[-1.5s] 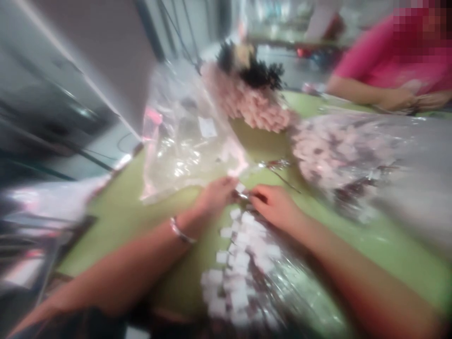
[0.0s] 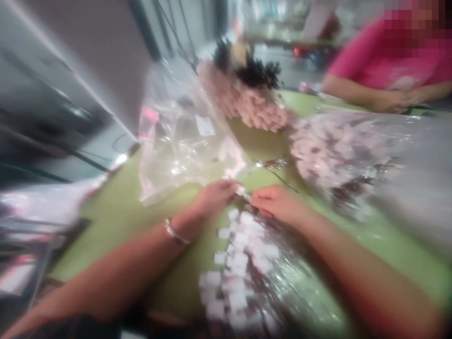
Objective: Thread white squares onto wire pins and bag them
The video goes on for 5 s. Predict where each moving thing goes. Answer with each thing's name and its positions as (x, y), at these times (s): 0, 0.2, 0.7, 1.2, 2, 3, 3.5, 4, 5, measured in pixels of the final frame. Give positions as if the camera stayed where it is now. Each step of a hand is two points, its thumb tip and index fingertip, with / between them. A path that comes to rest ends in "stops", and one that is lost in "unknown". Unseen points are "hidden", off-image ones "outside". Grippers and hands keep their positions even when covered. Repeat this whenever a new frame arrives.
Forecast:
small white square: hidden hidden hidden hidden hidden (221, 172) (231, 170) (241, 181) (242, 186)
thin wire pin: (281, 178) (281, 178) (281, 178) (281, 178) (278, 182) (265, 182) (266, 184) (261, 186) (261, 190)
left hand: (240, 186)/(241, 189) (242, 190)/(243, 191) (242, 191)/(241, 191) (245, 196)/(243, 195) (249, 175)/(247, 178) (220, 174)/(226, 167) (231, 172)/(233, 169) (240, 180)/(243, 177) (244, 191)/(245, 185)
right hand: (251, 201)/(257, 214) (251, 203)/(261, 214) (249, 203)/(264, 212) (250, 201)/(261, 212) (269, 182)/(272, 190) (266, 184)/(266, 185) (262, 186)/(261, 192) (259, 188)/(257, 195) (259, 191)/(258, 200)

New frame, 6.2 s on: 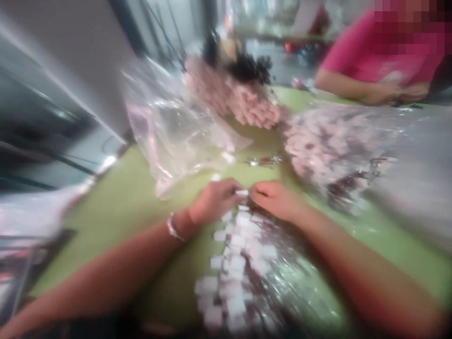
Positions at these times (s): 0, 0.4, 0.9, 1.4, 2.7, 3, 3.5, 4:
small white square: (215, 177) (215, 177) (215, 177) (208, 190) (231, 171) (232, 170) (238, 177) (241, 181)
thin wire pin: hidden hidden (263, 164) (258, 162) (253, 176) (254, 174) (254, 180) (252, 184)
left hand: (244, 198)/(243, 194) (232, 173)/(237, 168) (202, 159)/(207, 160) (206, 191)/(210, 190) (231, 170)/(231, 168) (232, 171)/(231, 169) (237, 178)/(238, 176) (238, 180)/(238, 179)
right hand: (253, 196)/(255, 205) (251, 201)/(255, 210) (269, 167)/(269, 173) (263, 164)/(261, 164) (256, 175)/(255, 178) (252, 175)/(251, 178) (251, 185)/(252, 193) (247, 186)/(249, 195)

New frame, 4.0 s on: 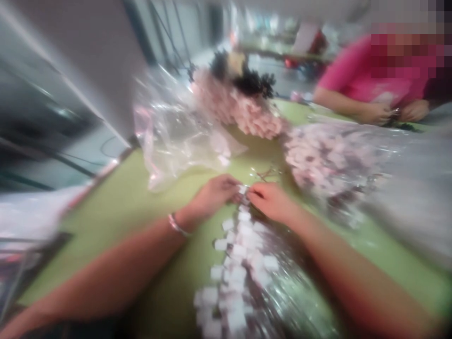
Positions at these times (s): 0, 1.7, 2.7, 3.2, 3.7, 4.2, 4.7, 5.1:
clear plastic bag: (178, 132) (125, 92) (168, 124) stops
small white square: (243, 189) (247, 199) (247, 199) (247, 199) (247, 199) hidden hidden hidden
small white square: hidden hidden hidden hidden (225, 172) (243, 183) (247, 187) (248, 192)
thin wire pin: hidden hidden hidden (261, 182) (265, 174) (269, 185) (267, 190) (263, 197)
left hand: (241, 188)/(240, 188) (220, 172)/(197, 138) (213, 150)/(217, 151) (224, 174)/(223, 174) (220, 177)/(226, 172) (242, 181)/(246, 179) (247, 188)/(248, 185) (246, 190)/(248, 188)
right hand: (249, 195)/(251, 204) (198, 85)/(194, 83) (261, 172)/(259, 178) (261, 185)/(258, 187) (263, 175)/(260, 177) (266, 188)/(263, 193) (261, 193)/(262, 201) (262, 198)/(262, 205)

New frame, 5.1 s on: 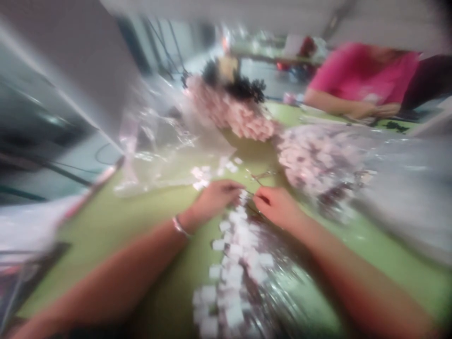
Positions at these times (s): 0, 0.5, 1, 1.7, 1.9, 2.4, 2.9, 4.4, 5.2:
thin wire pin: (257, 198) (258, 197) (256, 198) (256, 211) hidden hidden hidden hidden hidden
small white square: hidden hidden hidden hidden hidden (227, 175) (235, 183) (238, 199) (242, 199)
thin wire pin: hidden hidden hidden (245, 192) (248, 188) (259, 186) (257, 187) (254, 200) hidden
left hand: (241, 192)/(243, 190) (243, 194)/(241, 189) (245, 197)/(244, 193) (222, 169)/(222, 175) (224, 173)/(218, 175) (230, 181)/(231, 169) (236, 184)/(238, 183) (225, 179)/(222, 178) (227, 188)/(231, 182)
right hand: (257, 199)/(257, 206) (256, 198)/(256, 205) (252, 199)/(251, 205) (248, 212)/(256, 223) (249, 187)/(249, 192) (256, 189)/(256, 191) (254, 189)/(250, 193) (247, 203)/(249, 210) (258, 181)/(256, 182)

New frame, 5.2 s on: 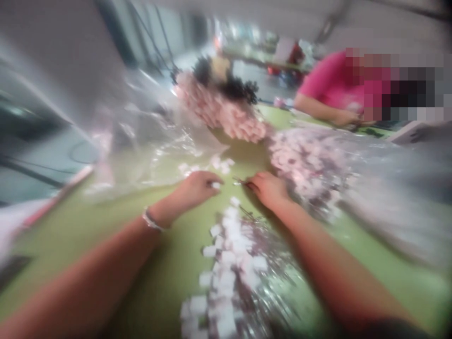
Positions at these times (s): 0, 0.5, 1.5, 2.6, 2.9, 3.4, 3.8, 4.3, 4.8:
small white square: (216, 186) (225, 183) (226, 186) (226, 185) (226, 185) (232, 192) (233, 200) (239, 196) (239, 196)
thin wire pin: (247, 184) (248, 186) (245, 190) (242, 188) (242, 188) (243, 193) (244, 204) hidden hidden
left hand: (219, 190)/(223, 184) (226, 185)/(226, 179) (227, 185)/(228, 185) (225, 180)/(225, 184) (225, 181)/(226, 185) (233, 189)/(231, 193) (234, 194)/(230, 199) (227, 167)/(225, 171) (224, 179)/(225, 176)
right hand: (250, 183)/(249, 184) (250, 187)/(249, 189) (245, 193)/(242, 197) (251, 192)/(250, 198) (249, 191)/(249, 197) (245, 195)/(244, 198) (242, 200)/(242, 203) (257, 186)/(256, 191) (255, 182)/(253, 185)

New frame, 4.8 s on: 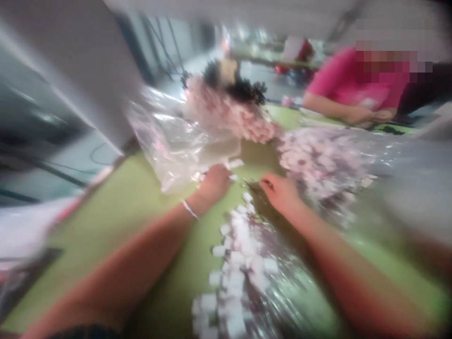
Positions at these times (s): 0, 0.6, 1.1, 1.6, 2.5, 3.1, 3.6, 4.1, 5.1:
small white square: (233, 177) (244, 184) (246, 193) (247, 196) (247, 196) (247, 196) hidden hidden hidden
thin wire pin: (263, 183) (258, 188) (256, 194) hidden hidden hidden hidden hidden hidden
small white square: hidden hidden hidden hidden (238, 180) (243, 185) (243, 191) (243, 191) (248, 197)
thin wire pin: hidden hidden hidden (257, 185) (259, 189) (257, 189) (253, 192) (250, 195) (264, 201)
left hand: (232, 180)/(233, 177) (245, 187)/(246, 184) (248, 197)/(248, 192) (229, 172)/(234, 170) (244, 183)/(245, 178) (247, 182)/(248, 185) (249, 190)/(245, 199) (249, 186)/(240, 198) (220, 177)/(212, 181)
right hand: (263, 183)/(262, 186) (261, 186)/(259, 190) (256, 194)/(253, 198) (257, 186)/(255, 186) (256, 189)/(254, 193) (259, 188)/(259, 192) (254, 197)/(254, 199) (254, 196)/(252, 197) (253, 201)/(260, 213)

